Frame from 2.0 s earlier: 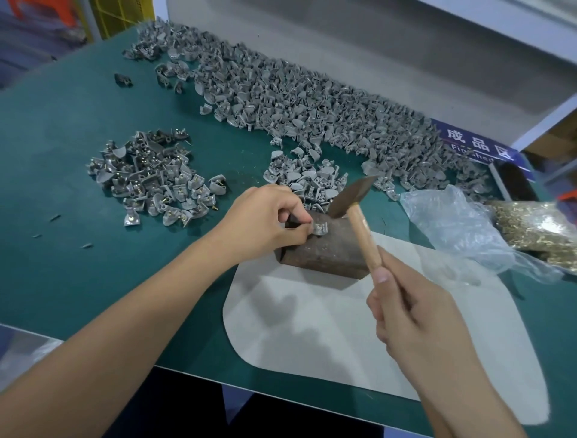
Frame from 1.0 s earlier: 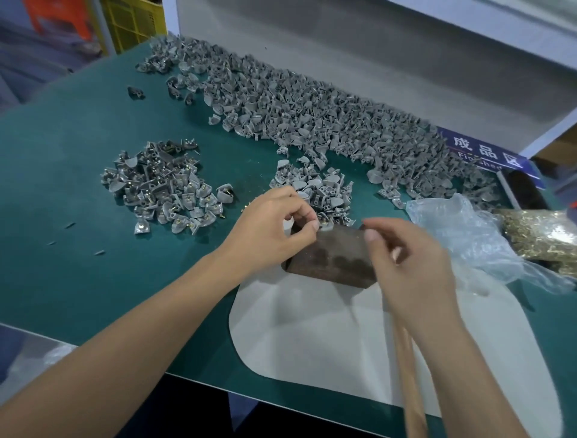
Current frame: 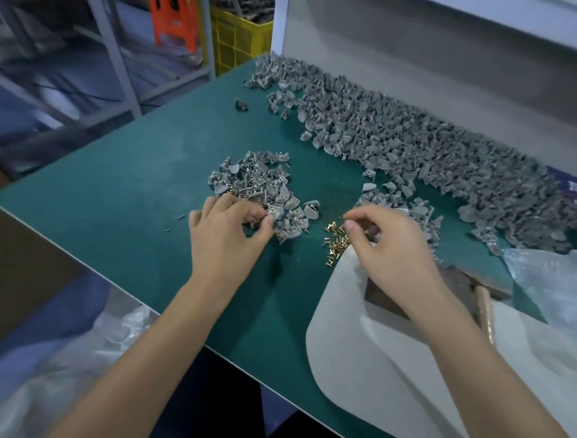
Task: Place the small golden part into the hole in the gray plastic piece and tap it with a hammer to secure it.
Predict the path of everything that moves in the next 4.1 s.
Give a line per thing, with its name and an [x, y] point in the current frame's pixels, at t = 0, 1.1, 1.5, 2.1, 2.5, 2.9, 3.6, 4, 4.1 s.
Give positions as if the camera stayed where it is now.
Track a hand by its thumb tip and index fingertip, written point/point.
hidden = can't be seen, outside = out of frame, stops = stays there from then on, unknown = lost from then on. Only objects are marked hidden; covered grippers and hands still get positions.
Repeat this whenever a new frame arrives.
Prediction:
gray plastic piece with golden pin: [273, 213] [282, 235] [286, 243] stops
gray plastic piece: hidden hidden [399, 215] [424, 254] [423, 258] [422, 266] [425, 272] [421, 267] [422, 267]
small golden pin: hidden hidden hidden [434, 253] [430, 256] [425, 259] stops
left hand: [272, 218]/[266, 220] [364, 217]/[363, 205] [397, 220]/[403, 209] [418, 255]/[426, 243] [415, 258]/[421, 249] [415, 263]/[421, 255] stops
right hand: [350, 223]/[344, 221] [437, 269]/[441, 264] [437, 253]/[435, 243] [439, 257]/[438, 252] [439, 259]/[433, 254] [433, 265]/[428, 263] [431, 268]/[428, 267] [430, 268]/[427, 260] [432, 267]/[428, 257]

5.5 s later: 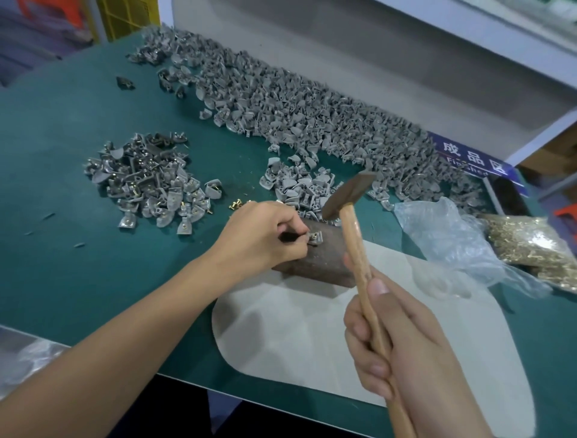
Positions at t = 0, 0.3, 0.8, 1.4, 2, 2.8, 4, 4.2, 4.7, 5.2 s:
wooden-handled hammer: [364, 280] [364, 281] [358, 284] [350, 287] [368, 275] [360, 288] [362, 281] [344, 289] [367, 281] [346, 290]
right hand: [362, 278]/[336, 263] [359, 279]/[339, 263] [361, 293]/[332, 265] [349, 285]/[328, 294] [368, 271]/[338, 260] [357, 287]/[337, 268] [360, 296]/[361, 239] [346, 292]/[345, 247] [367, 294]/[367, 238] [343, 291]/[344, 248]

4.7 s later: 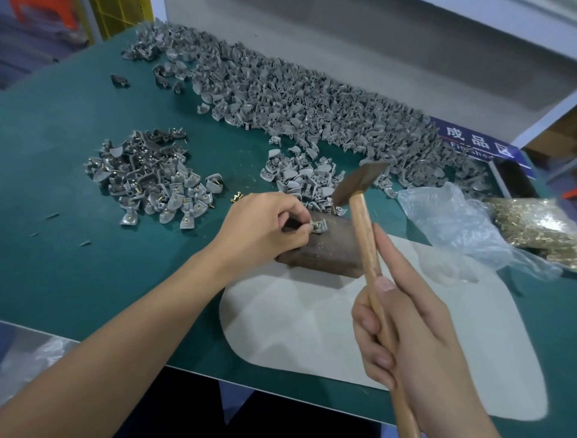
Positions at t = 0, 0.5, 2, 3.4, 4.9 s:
wooden-handled hammer: [371, 266] [350, 277] [387, 364] stops
gray plastic piece: [318, 227] [317, 228] [217, 247] [180, 231] [180, 231]
gray plastic piece: hidden hidden hidden [280, 194] [320, 207]
left hand: [309, 225]/[305, 226] [308, 228]/[304, 226] [213, 251]/[209, 248] [279, 193]/[286, 185] [316, 211]/[319, 194]
right hand: [372, 280]/[370, 224] [348, 278]/[347, 236] [225, 242]/[226, 243] [360, 224]/[359, 222] [332, 215]/[329, 211]

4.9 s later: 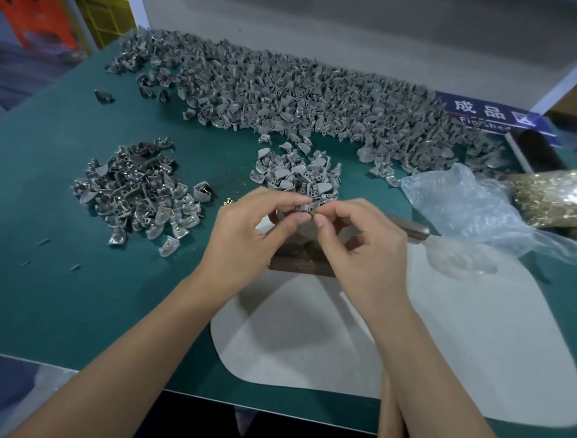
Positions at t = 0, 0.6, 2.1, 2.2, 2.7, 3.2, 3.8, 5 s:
wooden-handled hammer: [388, 384] [388, 384] [388, 384] [388, 384] [394, 295] [394, 302] [341, 312] [333, 310]
gray plastic piece: [307, 209] [309, 221] [312, 224] [312, 221] [320, 233] stops
small golden pin: hidden hidden [315, 220] [315, 218] [320, 231] [320, 236] stops
left hand: [304, 214]/[305, 196] [302, 223]/[305, 209] [307, 223]/[309, 215] [307, 222]/[310, 214] [313, 227]/[314, 229] [311, 242]/[313, 239] [305, 242]/[310, 236] [303, 239]/[306, 237]
right hand: [323, 216]/[319, 212] [329, 221]/[324, 219] [326, 223]/[322, 224] [326, 222]/[322, 220] [380, 281]/[403, 278] [412, 290]/[372, 268] [378, 310]/[347, 269] [364, 297]/[340, 278]

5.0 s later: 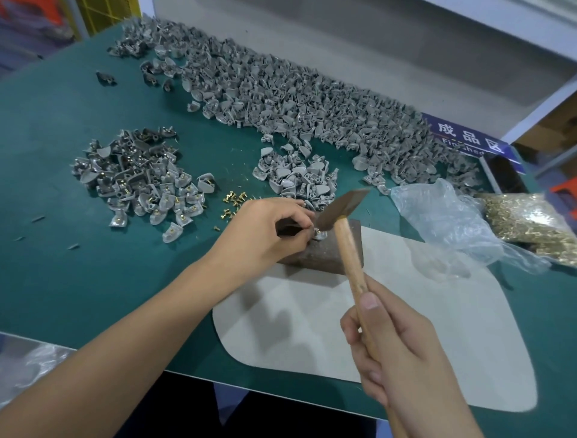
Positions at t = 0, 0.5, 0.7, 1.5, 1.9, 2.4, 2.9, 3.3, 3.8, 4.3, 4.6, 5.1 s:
wooden-handled hammer: [358, 284] [370, 281] [375, 281] [367, 281] [371, 281] [367, 280] [368, 281] [364, 282] [373, 277] [358, 280] stops
right hand: [367, 285]/[344, 269] [374, 286]/[343, 287] [377, 285]/[348, 292] [375, 285]/[345, 274] [376, 287]/[348, 295] [374, 287]/[342, 273] [374, 283]/[345, 290] [372, 286]/[340, 277] [382, 277]/[348, 271] [367, 288]/[335, 285] [364, 289]/[333, 285] [365, 282]/[338, 269]

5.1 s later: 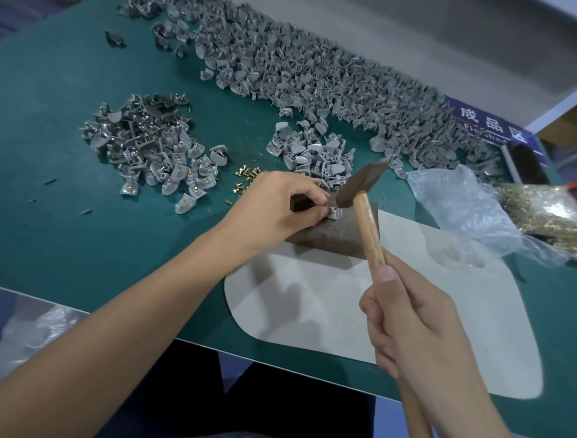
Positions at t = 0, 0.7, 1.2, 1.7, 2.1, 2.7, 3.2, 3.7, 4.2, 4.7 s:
wooden-handled hammer: [377, 262] [383, 257] [392, 258] [409, 251] [388, 262] [398, 265] [384, 267] [401, 256] [389, 267] [417, 258]
right hand: [384, 262]/[357, 248] [393, 267]/[362, 240] [399, 264]/[366, 241] [414, 252]/[383, 235] [396, 262]/[364, 251] [402, 264]/[374, 250] [389, 270]/[360, 257] [407, 257]/[374, 248] [401, 269]/[371, 251] [419, 263]/[400, 241]

